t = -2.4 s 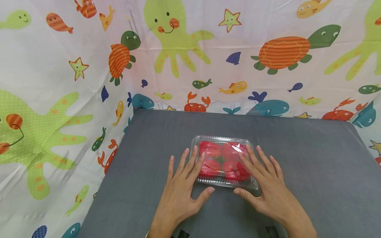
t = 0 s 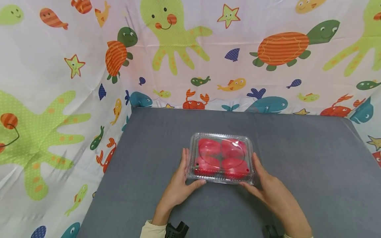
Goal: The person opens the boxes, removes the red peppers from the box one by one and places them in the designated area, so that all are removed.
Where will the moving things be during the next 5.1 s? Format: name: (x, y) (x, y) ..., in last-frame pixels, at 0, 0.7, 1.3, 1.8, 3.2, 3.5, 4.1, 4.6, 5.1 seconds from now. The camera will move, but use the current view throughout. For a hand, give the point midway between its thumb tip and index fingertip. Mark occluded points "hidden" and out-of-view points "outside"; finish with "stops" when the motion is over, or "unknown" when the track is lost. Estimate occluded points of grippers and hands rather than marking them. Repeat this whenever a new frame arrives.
clear plastic clamshell box: (221, 158) (220, 157) (220, 155) (220, 155) (224, 150) (224, 148) (224, 145) (224, 142) (223, 140)
right hand: (248, 170) (247, 169) (249, 170) (253, 165) (259, 135) (257, 132) (253, 128) (252, 127) (249, 126)

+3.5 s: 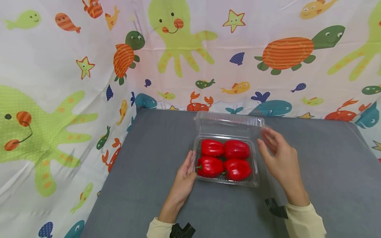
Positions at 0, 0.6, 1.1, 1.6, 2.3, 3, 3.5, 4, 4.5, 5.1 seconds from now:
clear plastic clamshell box: (227, 150) (228, 147) (228, 144) (227, 142) (226, 143) (226, 148) stops
right hand: (261, 135) (257, 131) (256, 129) (253, 128) (250, 130) (248, 133) (242, 144) (232, 168) stops

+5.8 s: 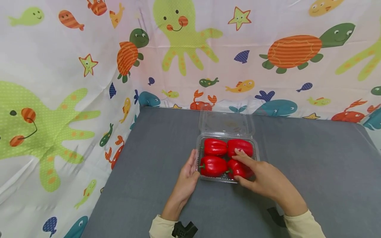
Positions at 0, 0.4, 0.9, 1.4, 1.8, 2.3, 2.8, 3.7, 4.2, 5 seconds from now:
red bell pepper: (240, 169) (241, 169) (241, 168) (240, 169) (240, 169) (240, 170) (243, 169) (262, 160) (274, 152) (275, 146)
right hand: (234, 169) (234, 167) (236, 164) (235, 166) (237, 169) (238, 170) (239, 169) (261, 160) (272, 153) (273, 146)

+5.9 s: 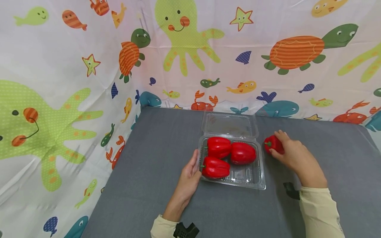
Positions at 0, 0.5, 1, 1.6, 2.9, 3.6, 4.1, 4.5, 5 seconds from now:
right hand: (273, 143) (271, 142) (270, 142) (251, 144) (240, 152) (241, 153) (243, 152) stops

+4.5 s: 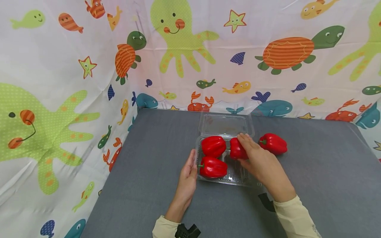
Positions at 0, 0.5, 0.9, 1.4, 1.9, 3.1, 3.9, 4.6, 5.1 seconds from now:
red bell pepper: (240, 148) (242, 147) (248, 143) (263, 139) (281, 136) (306, 143) (304, 146) stops
right hand: (239, 150) (241, 149) (247, 145) (264, 140) (282, 136) (307, 144) (304, 147) stops

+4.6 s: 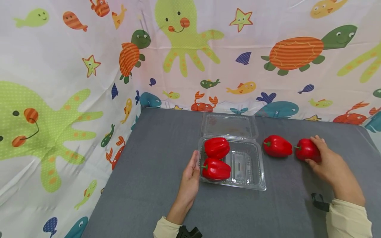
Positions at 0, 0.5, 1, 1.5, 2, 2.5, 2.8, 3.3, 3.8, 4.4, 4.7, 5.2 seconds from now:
red bell pepper: (217, 169) (217, 169) (217, 169) (217, 169) (217, 169) (215, 169) (215, 168) (216, 168) (221, 167) (225, 168) (232, 166) (255, 156)
right hand: (309, 150) (310, 150) (281, 142) (233, 156) (216, 167) (214, 168) (214, 169) (216, 168) (221, 167) (225, 167) (232, 166) (256, 159)

